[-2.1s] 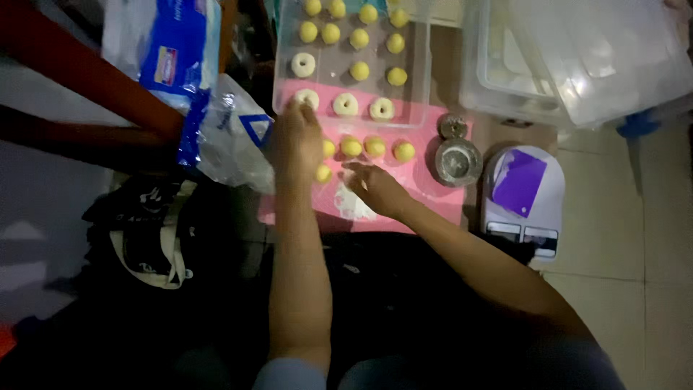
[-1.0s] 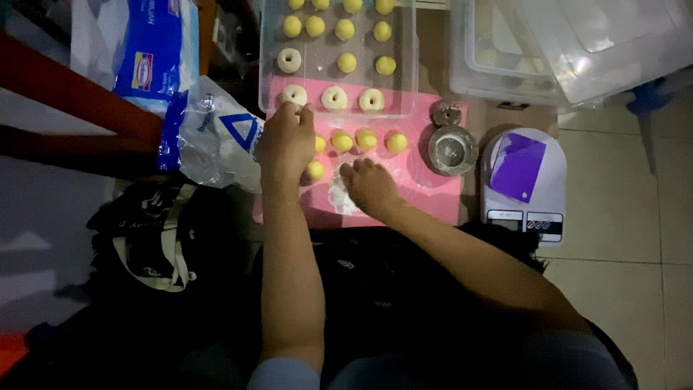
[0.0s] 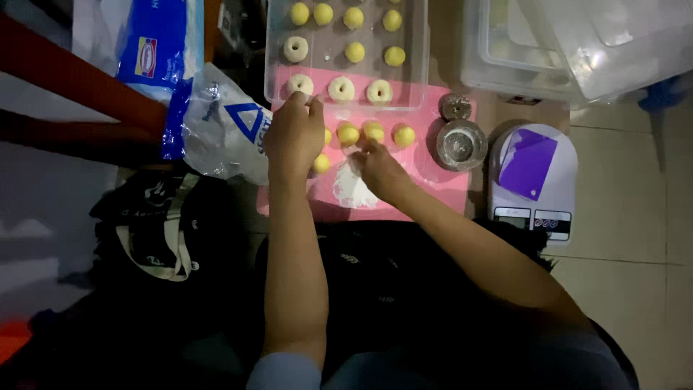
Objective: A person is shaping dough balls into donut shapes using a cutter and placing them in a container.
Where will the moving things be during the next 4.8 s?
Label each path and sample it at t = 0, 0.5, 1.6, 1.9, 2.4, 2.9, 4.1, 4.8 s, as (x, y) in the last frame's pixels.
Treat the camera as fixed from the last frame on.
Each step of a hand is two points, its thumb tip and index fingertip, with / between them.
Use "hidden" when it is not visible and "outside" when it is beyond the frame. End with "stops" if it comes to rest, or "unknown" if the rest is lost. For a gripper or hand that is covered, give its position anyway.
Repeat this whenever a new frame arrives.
small metal donut cutter: (455, 107) (455, 107) (455, 107) (455, 107) (464, 100) (414, 165) (410, 172) (411, 170)
pale dough piece: (358, 160) (357, 162) (407, 173) stops
left hand: (317, 99)/(313, 107) (315, 100)/(314, 109) (346, 100)/(341, 111) (348, 102)/(342, 113) (346, 104)/(341, 115) (344, 104)/(343, 117) (354, 108)/(350, 118) (354, 109)/(347, 118)
right hand: (361, 168)/(357, 162) (364, 160)/(365, 152) (431, 152)/(434, 149) (436, 124)/(445, 120) (441, 102)/(458, 101) (414, 177)/(415, 149) (408, 184)/(406, 161) (413, 177)/(408, 157)

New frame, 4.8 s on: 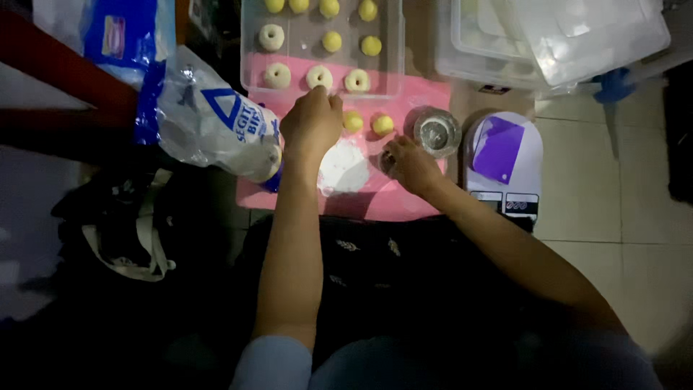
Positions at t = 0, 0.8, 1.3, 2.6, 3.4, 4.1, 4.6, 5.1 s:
small metal donut cutter: (391, 161) (392, 156) (391, 161) (390, 165) (399, 162) (423, 187) stops
pale dough piece: (387, 164) (387, 164) (387, 164) (387, 164) (387, 164) (382, 161) (385, 161) (414, 117)
left hand: (334, 99)/(328, 109) (333, 103)/(329, 113) (338, 103)/(331, 111) (337, 103)/(332, 112) (336, 105)/(331, 113) (346, 114)/(338, 123) (352, 117)/(348, 127) (395, 104)/(396, 120)
right hand: (393, 169)/(388, 150) (389, 170)/(385, 148) (391, 172)/(389, 149) (384, 165)/(383, 152) (393, 174)/(393, 151) (383, 162)/(383, 166) (374, 166)/(394, 165) (409, 119)/(411, 107)

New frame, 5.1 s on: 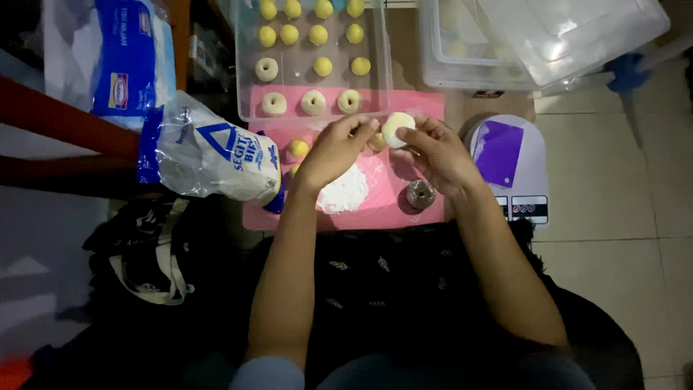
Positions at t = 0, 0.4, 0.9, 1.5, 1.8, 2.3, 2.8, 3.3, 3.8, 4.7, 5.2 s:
pale dough piece: (397, 129) (394, 133) (393, 133) (391, 135) (394, 134) (390, 139) (387, 144) (393, 134) (405, 135) (392, 120) (377, 113)
left hand: (375, 119)/(380, 133) (381, 138)/(377, 135) (380, 137)/(376, 135) (380, 140)/(373, 141) (370, 126)/(369, 131) (381, 125)/(373, 126) (381, 139)/(373, 142) (389, 139)/(386, 132) (401, 145)/(392, 130) (396, 139)/(378, 118) (389, 123)/(366, 113)
right hand: (394, 131)/(396, 118) (388, 136)/(395, 127) (386, 133)/(398, 125) (387, 134)/(391, 127) (390, 133)/(396, 125) (387, 140)/(394, 128) (383, 148)/(388, 135) (386, 139)/(395, 126) (401, 135)/(413, 120) (401, 119)/(407, 112) (404, 122)/(409, 92)

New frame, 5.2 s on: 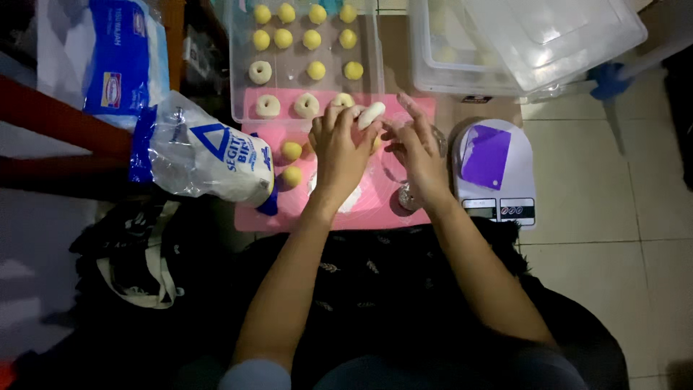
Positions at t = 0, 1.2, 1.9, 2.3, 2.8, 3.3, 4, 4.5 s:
pale dough piece: (370, 115) (353, 125) (355, 129) (358, 134) (367, 134) (357, 111) (291, 74) (291, 71)
left hand: (382, 125)/(360, 115) (317, 88)/(338, 102) (330, 97)/(347, 94) (328, 100)/(356, 122) (345, 104)/(359, 119) (343, 147)/(336, 152) (358, 160)/(344, 165) (321, 142)/(323, 155)
right hand: (396, 124)/(402, 96) (399, 102)/(389, 83) (398, 106)/(386, 91) (390, 112)/(384, 98) (370, 135)/(379, 104) (365, 105)/(362, 109) (288, 72)/(287, 62) (320, 82)/(322, 79)

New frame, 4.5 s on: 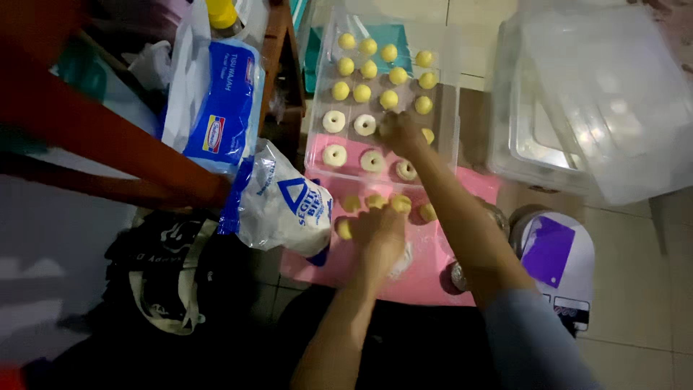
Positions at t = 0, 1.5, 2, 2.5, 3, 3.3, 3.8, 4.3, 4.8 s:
yellow dough ball: (390, 127) (376, 237) (382, 241) (383, 241) (383, 241) (384, 241) (371, 239) (398, 242) (428, 245)
left hand: (394, 209)/(388, 217) (374, 186)/(365, 192) (378, 189)/(370, 194) (378, 190)/(370, 192) (378, 191)/(372, 197) (379, 189)/(371, 195) (379, 190)/(374, 195) (382, 191)/(374, 199) (407, 195)/(400, 199)
right hand: (388, 137)/(389, 134) (380, 239)/(380, 238) (386, 242)/(377, 233) (376, 240)/(369, 233) (380, 240)/(370, 229) (379, 244)/(372, 239) (368, 244)/(364, 237) (367, 252)/(364, 244) (431, 255)/(425, 252)

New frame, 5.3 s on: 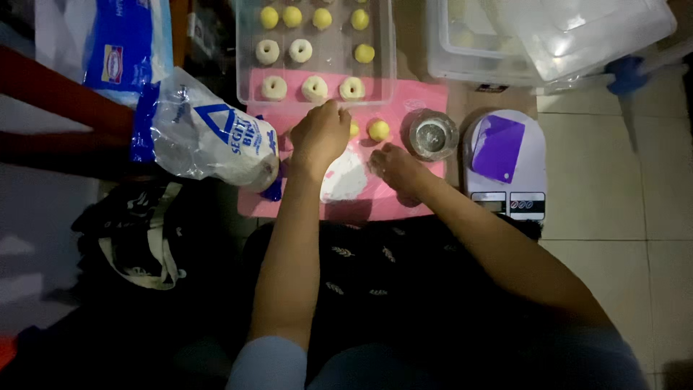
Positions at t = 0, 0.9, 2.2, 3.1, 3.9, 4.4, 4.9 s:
small metal donut cutter: (409, 197) (375, 165) (377, 172) (378, 169) (372, 169) stops
right hand: (392, 179)/(391, 171) (380, 180)/(376, 149) (386, 184)/(382, 156) (386, 181)/(378, 154) (381, 177)/(374, 153) (384, 181)/(377, 153) (379, 177)/(370, 154)

